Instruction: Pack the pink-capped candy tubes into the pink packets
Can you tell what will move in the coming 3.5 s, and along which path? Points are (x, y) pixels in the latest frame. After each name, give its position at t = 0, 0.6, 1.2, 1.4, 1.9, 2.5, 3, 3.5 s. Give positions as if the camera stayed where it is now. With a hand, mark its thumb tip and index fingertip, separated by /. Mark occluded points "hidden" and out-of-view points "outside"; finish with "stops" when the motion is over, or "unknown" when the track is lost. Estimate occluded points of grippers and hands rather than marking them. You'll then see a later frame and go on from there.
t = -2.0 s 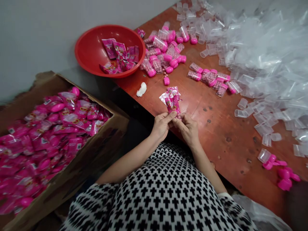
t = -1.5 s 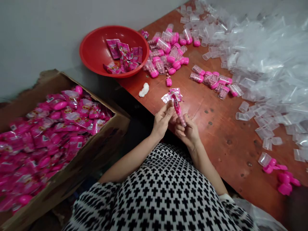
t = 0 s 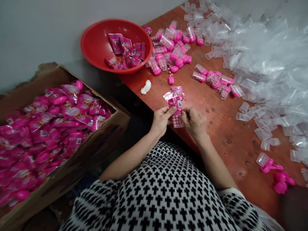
pink candy packet: (175, 105) (171, 99) (177, 104) (174, 106) (175, 107) (178, 107) (175, 111) hidden
left hand: (178, 107)/(176, 112) (172, 101)/(171, 108) (181, 112)/(180, 119) (179, 113)/(178, 121) (182, 113)/(183, 118) (177, 111)/(179, 119) (177, 113)/(175, 121) (89, 102)/(116, 95)
right hand: (183, 112)/(181, 114) (177, 121)/(177, 117) (178, 121)/(178, 122) (177, 121)/(178, 122) (175, 124)/(176, 124) (178, 122)/(181, 120) (176, 121)/(183, 118) (174, 115)/(179, 115)

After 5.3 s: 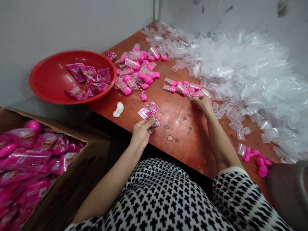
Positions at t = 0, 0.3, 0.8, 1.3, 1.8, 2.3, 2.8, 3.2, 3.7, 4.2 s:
pink candy packet: (154, 122) (151, 121) (144, 124) (147, 122) (149, 116) (154, 117) (149, 119) (146, 118) (150, 125) hidden
pink-capped candy tube: (196, 96) (189, 108) (168, 123) (151, 135) (154, 133) (154, 134) (153, 132) (150, 131) (151, 132) hidden
left hand: (156, 118)/(154, 120) (149, 117)/(149, 119) (142, 118)/(144, 122) (148, 120)/(151, 123) (156, 123)/(156, 128) (158, 124)/(159, 132) (155, 124)/(157, 129) (151, 123)/(153, 126) (156, 132)/(158, 136) (93, 123)/(104, 115)
right hand: (194, 98)/(195, 103) (187, 111)/(191, 112) (171, 123)/(171, 124) (155, 133)/(157, 135) (157, 132)/(157, 134) (158, 130)/(158, 134) (159, 134)/(162, 131) (157, 135)/(159, 132) (157, 133)/(161, 131) (156, 127)/(159, 128)

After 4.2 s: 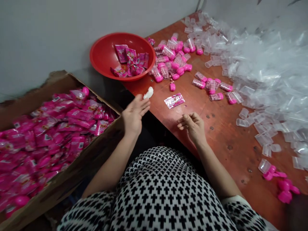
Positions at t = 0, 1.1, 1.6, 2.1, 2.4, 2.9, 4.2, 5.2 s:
pink candy packet: (175, 100) (176, 109) (180, 110) (172, 112) (174, 110) (179, 106) (181, 110) hidden
pink-capped candy tube: (216, 97) (216, 97) (217, 94) (207, 105) (184, 121) (182, 120) (182, 116) hidden
left hand: (134, 97)/(141, 94) (177, 104)/(177, 105) (182, 111)/(179, 113) (175, 104)/(171, 109) (172, 103)/(171, 107) (182, 107)/(180, 110) (187, 117)/(185, 122) (173, 103)/(177, 102)
right hand: (184, 115)/(185, 118) (179, 106)/(181, 98) (209, 90)/(215, 95) (202, 106)/(204, 105) (182, 124)/(184, 120) (180, 123)/(182, 122) (185, 121)/(188, 120) (184, 110)/(186, 114)

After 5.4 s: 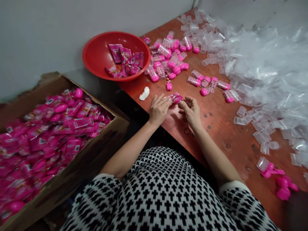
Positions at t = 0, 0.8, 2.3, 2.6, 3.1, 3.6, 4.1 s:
pink candy packet: (176, 99) (175, 111) (177, 102) (177, 103) (174, 105) (166, 109) (168, 115)
pink-capped candy tube: (206, 91) (207, 91) (179, 119) (179, 119) (176, 117) (170, 122) (170, 124)
left hand: (171, 105)/(175, 104) (179, 112)/(176, 114) (183, 112)/(180, 116) (183, 111)/(181, 115) (180, 112)/(179, 116) (176, 115)/(174, 119) (173, 120)/(174, 126)
right hand: (180, 102)/(184, 100) (209, 92)/(205, 87) (183, 118)/(178, 120) (183, 116)/(183, 116) (177, 123)/(180, 120) (172, 128)/(175, 124) (174, 127)/(179, 125)

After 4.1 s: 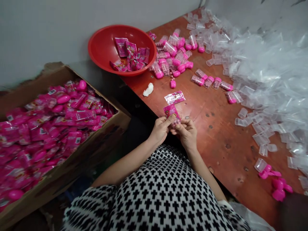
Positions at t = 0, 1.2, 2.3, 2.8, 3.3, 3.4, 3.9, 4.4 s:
pink candy packet: hidden (175, 98) (182, 96) (187, 108) (179, 104) (179, 104) (171, 101) (177, 101)
pink-capped candy tube: (231, 98) (231, 98) (231, 98) (231, 98) (222, 100) (220, 100) (203, 108) (180, 116)
left hand: (177, 116)/(177, 122) (163, 92)/(162, 85) (178, 100)/(180, 97) (190, 109)/(185, 110) (179, 105)/(180, 106) (178, 106)/(179, 106) (170, 99)/(170, 102) (179, 101)/(177, 107)
right hand: (177, 124)/(181, 122) (184, 119)/(184, 121) (185, 98)/(188, 97) (197, 101)/(196, 99) unknown

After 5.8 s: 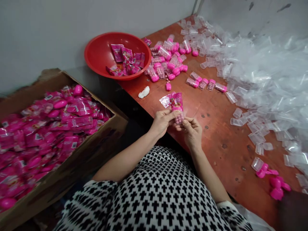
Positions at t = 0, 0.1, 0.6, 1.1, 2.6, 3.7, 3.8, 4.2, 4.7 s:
pink candy packet: (176, 102) (174, 102) (172, 105) (174, 111) hidden hidden hidden hidden hidden
pink candy packet: hidden hidden hidden hidden (173, 96) (161, 102) (161, 102) (153, 100) (160, 99)
pink-capped candy tube: (193, 83) (193, 83) (193, 83) (193, 83) (193, 83) (189, 86) (189, 87) (188, 89) (168, 112)
left hand: (181, 111)/(180, 115) (181, 112)/(180, 116) (175, 111)/(176, 118) (176, 118)/(177, 122) (172, 104)/(174, 100) (161, 103)/(160, 104) (161, 103)/(160, 105) (152, 99)/(153, 101) (162, 98)/(162, 104)
right hand: (183, 121)/(184, 120) (183, 121)/(184, 121) (178, 123)/(180, 124) (180, 123)/(181, 125) (177, 98)/(181, 95) (195, 93)/(191, 91) (196, 90)/(196, 86) (187, 92)/(187, 96) (167, 114)/(167, 119)

